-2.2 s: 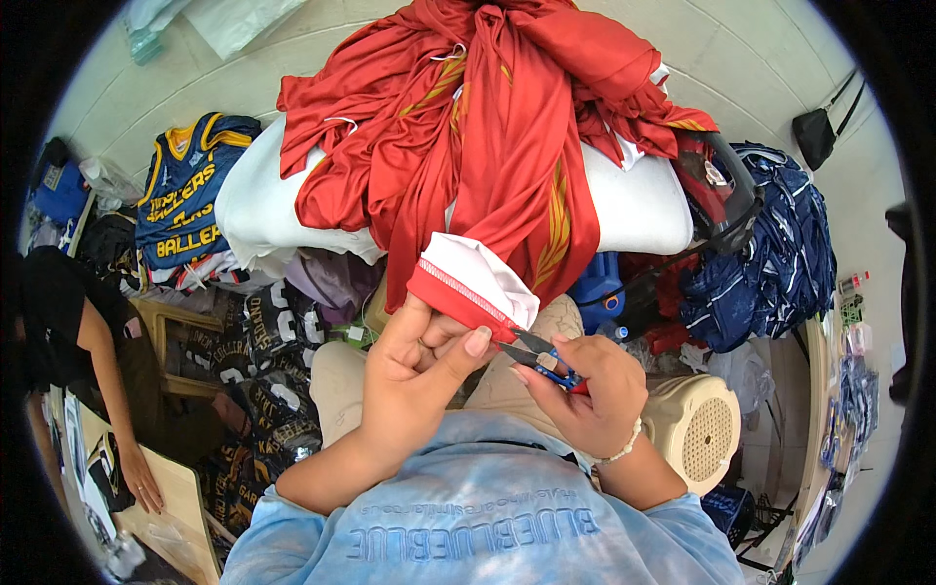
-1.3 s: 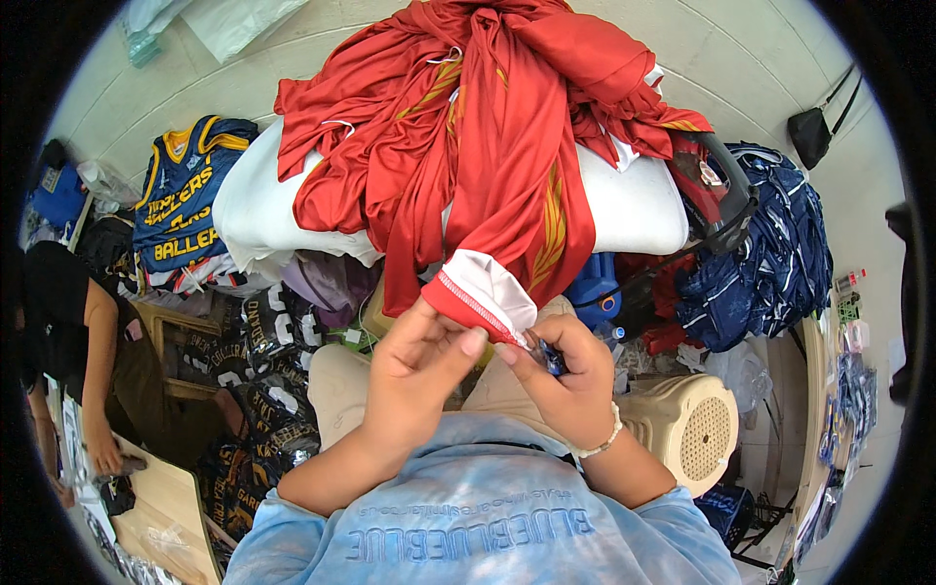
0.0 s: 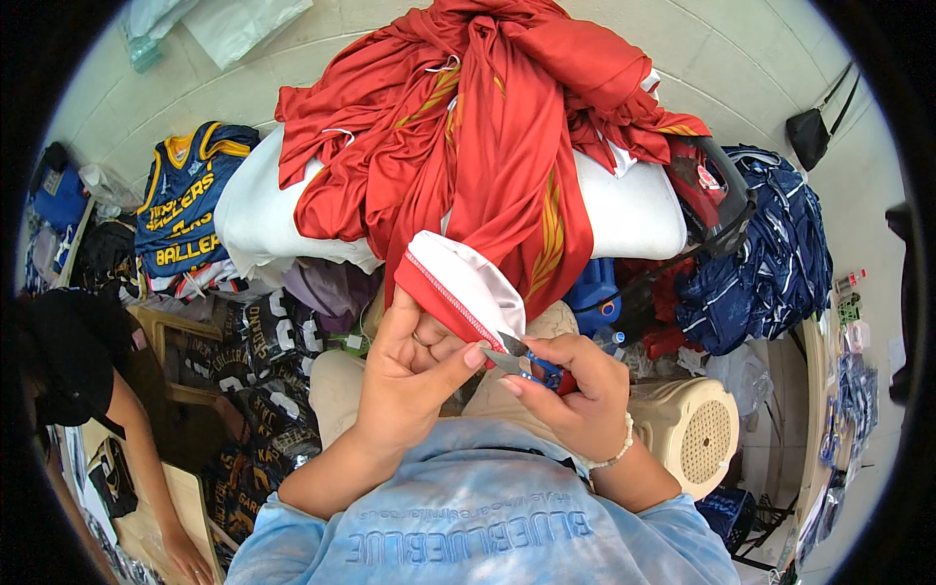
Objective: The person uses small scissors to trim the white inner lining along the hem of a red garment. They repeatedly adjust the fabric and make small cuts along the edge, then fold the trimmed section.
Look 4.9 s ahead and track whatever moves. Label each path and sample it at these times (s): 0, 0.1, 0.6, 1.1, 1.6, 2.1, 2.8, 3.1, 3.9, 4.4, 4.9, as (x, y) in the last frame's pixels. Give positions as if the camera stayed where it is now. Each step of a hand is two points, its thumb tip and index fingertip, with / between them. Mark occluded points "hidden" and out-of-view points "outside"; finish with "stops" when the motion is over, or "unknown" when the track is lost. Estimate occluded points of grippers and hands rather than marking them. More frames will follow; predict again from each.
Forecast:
small blue and red scissors: (534, 367) (534, 366) (535, 358) (547, 358) (537, 354) (531, 354) (538, 350) (551, 358) (545, 366) stops
left hand: (478, 352)/(437, 257) (481, 353)/(440, 259) (483, 351)/(443, 258) (471, 326)/(446, 257) (475, 337)/(449, 261) (480, 344)/(443, 253) (483, 343)/(447, 257) (473, 326)/(443, 251) (481, 333)/(438, 238) (485, 352)/(439, 248) (485, 358)/(450, 260)
right hand: (503, 388)/(531, 350) (502, 387)/(532, 350) (508, 374)/(533, 346) (502, 369)/(519, 347) (513, 379)/(534, 347) (500, 377)/(523, 345) (503, 364)/(526, 346) (507, 366)/(522, 356) (514, 387)/(546, 351) (503, 383)/(540, 348) (502, 380)/(536, 348)

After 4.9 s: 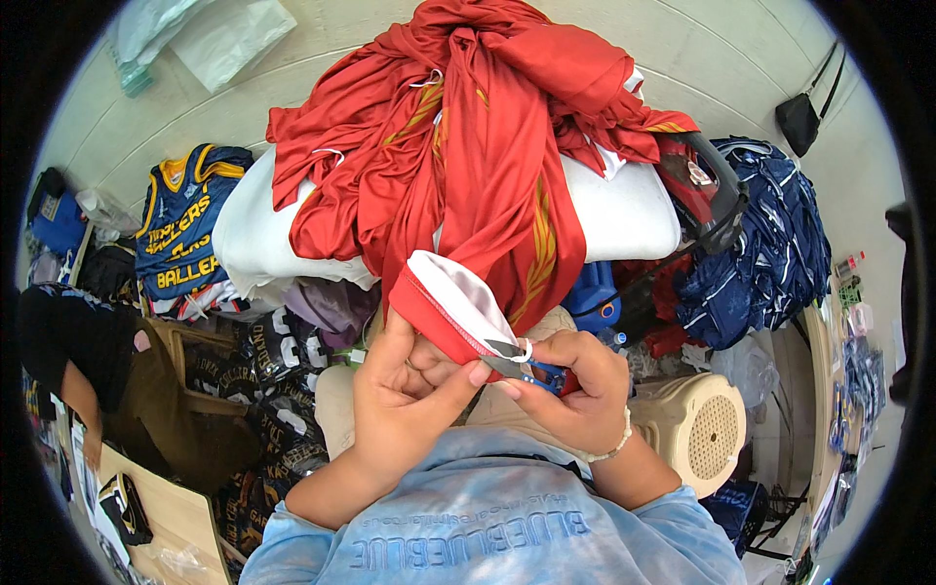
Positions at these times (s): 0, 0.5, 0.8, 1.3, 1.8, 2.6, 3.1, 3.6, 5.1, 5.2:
small blue and red scissors: (537, 371) (545, 372) (566, 354) (540, 377) (536, 366) (547, 374) (536, 366) (542, 350) (537, 374) (545, 363)
left hand: (480, 370)/(441, 275) (480, 349)/(449, 272) (469, 333)/(454, 266) (480, 353)/(465, 275) (482, 360)/(469, 285) (480, 336)/(460, 265) (485, 349)/(470, 277) (487, 349)/(468, 279) (489, 359)/(459, 267) (470, 333)/(432, 255)
right hand: (498, 391)/(531, 358) (501, 381)/(517, 359) (533, 382)/(551, 350) (502, 398)/(541, 358) (498, 380)/(535, 351) (519, 394)/(539, 357) (507, 386)/(531, 349) (511, 368)/(535, 348) (506, 385)/(525, 358) (502, 373)/(516, 352)

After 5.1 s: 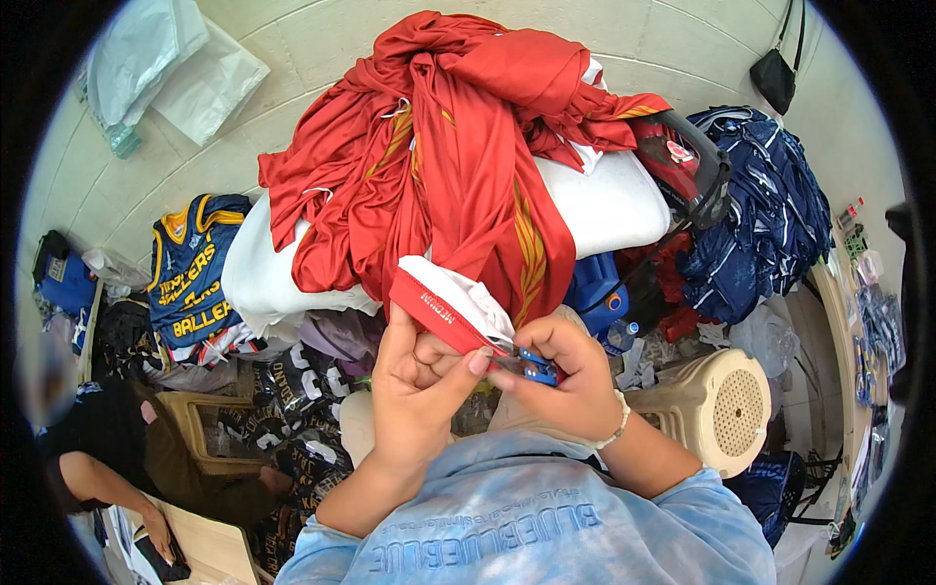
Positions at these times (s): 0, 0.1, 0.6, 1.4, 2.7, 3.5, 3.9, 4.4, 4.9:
small blue and red scissors: (531, 366) (540, 355) (547, 353) (531, 363) (523, 355) (520, 355) (525, 347) (527, 356) (523, 358)
left hand: (479, 356)/(442, 275) (461, 334)/(419, 268) (451, 338)/(403, 270) (465, 344)/(421, 269) (462, 337)/(423, 269) (467, 346)/(434, 279) (473, 346)/(438, 278) (459, 343)/(436, 282) (467, 352)/(443, 288)
right hand: (503, 379)/(518, 352) (500, 370)/(511, 348) (519, 373)/(534, 335) (500, 383)/(525, 342) stops

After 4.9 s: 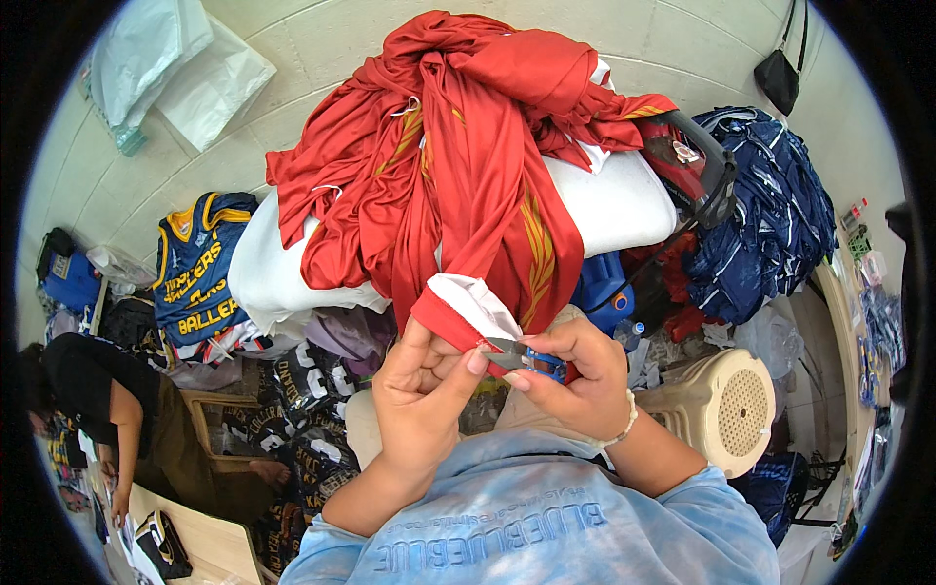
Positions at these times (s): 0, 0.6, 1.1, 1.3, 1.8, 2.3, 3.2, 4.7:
small blue and red scissors: (535, 361) (558, 362) (543, 361) (551, 356) (568, 352) (578, 294) (575, 329) (655, 285)
red garment with white lining: (490, 233) (483, 225) (484, 222) (484, 222) (483, 226) (457, 210) (485, 226) (528, 259)
left hand: (481, 356)/(456, 292) (454, 327)/(422, 267) (474, 334)/(434, 266) (446, 324)/(420, 264) (440, 322)/(447, 275) (484, 354)/(491, 276) (447, 356)/(462, 322) (466, 365)/(470, 354)
right hand: (509, 382)/(533, 345) (516, 379)/(533, 359) (510, 370)/(520, 350) (518, 373)/(527, 355) (530, 372)/(544, 355) (552, 295)/(532, 285) (550, 341)/(540, 306) (635, 287)/(637, 281)

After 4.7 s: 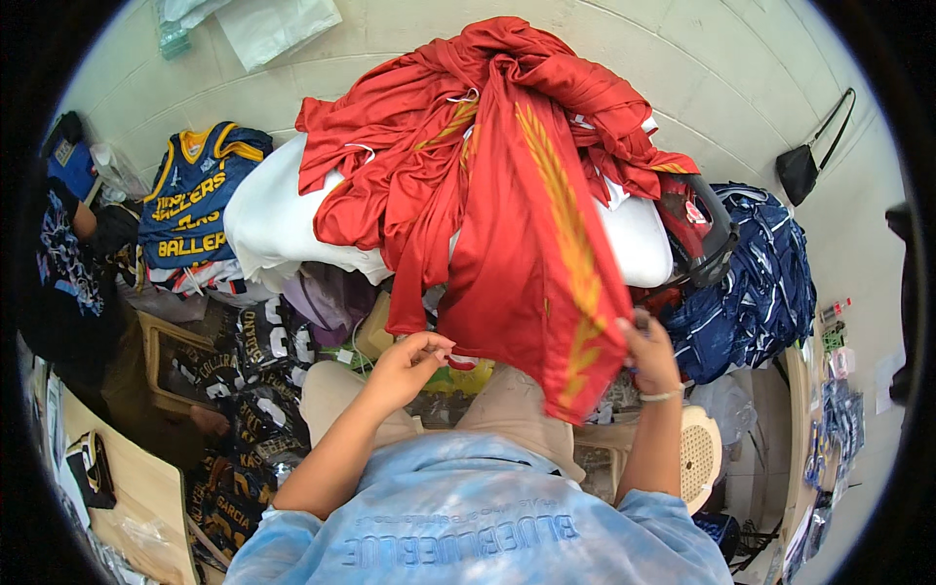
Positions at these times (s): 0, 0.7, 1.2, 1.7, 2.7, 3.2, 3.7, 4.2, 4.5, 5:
small blue and red scissors: (639, 325) (587, 344) (559, 391) (545, 398) hidden hidden (614, 330) (482, 333) (484, 364) (494, 365)
red garment with white lining: (529, 271) (505, 253) (509, 234) (508, 233) (499, 244) (493, 249) (430, 251) (471, 243) (475, 237) (483, 241)
left hand: (445, 356)/(451, 347) (505, 387)/(495, 342) (502, 408)/(491, 359) (483, 392)/(474, 374) (461, 401)/(469, 379) (380, 366)/(412, 376) (311, 288)/(329, 252) (400, 331)/(394, 276) (421, 347)/(405, 287) (437, 362)/(423, 297)
right hand: (621, 322)/(623, 317) (540, 354)/(562, 292) (515, 390)/(530, 379) (500, 405)/(513, 384) (523, 376)/(521, 361) (575, 327)/(575, 310) (594, 339)/(611, 310) (470, 353)/(471, 313) (456, 382)/(482, 342) (468, 381)/(488, 346)

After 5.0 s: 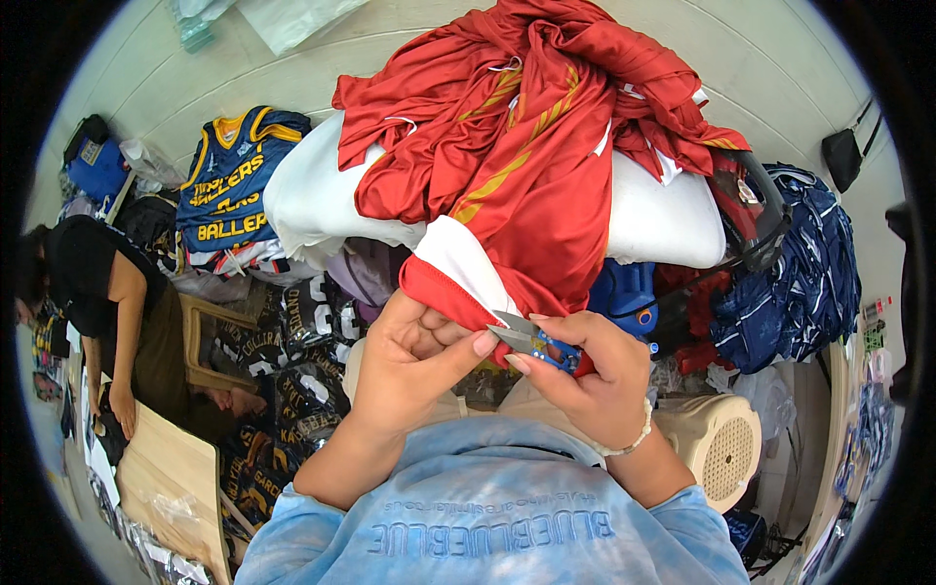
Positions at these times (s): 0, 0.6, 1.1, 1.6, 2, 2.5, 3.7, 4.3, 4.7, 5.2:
small blue and red scissors: (544, 345) (540, 339) (561, 323) (543, 338) (572, 326) (548, 327) (547, 342) (569, 333) (542, 362) (529, 314)
left hand: (484, 341)/(471, 272) (482, 338)/(469, 272) (470, 314)/(456, 250) (477, 326)/(467, 261) (466, 312)/(458, 253) (458, 305)/(454, 246) (482, 321)/(466, 254) (482, 324)/(469, 256) (460, 291)/(467, 260) (460, 318)/(475, 314)
right hand: (517, 361)/(539, 324) (513, 359)/(534, 328) (533, 347)/(551, 310) (518, 362)/(543, 319) (538, 346)/(561, 309) (526, 352)/(543, 308) (501, 366)/(538, 328) (526, 348)/(562, 324) (520, 373)/(520, 348) (501, 328)/(505, 286)

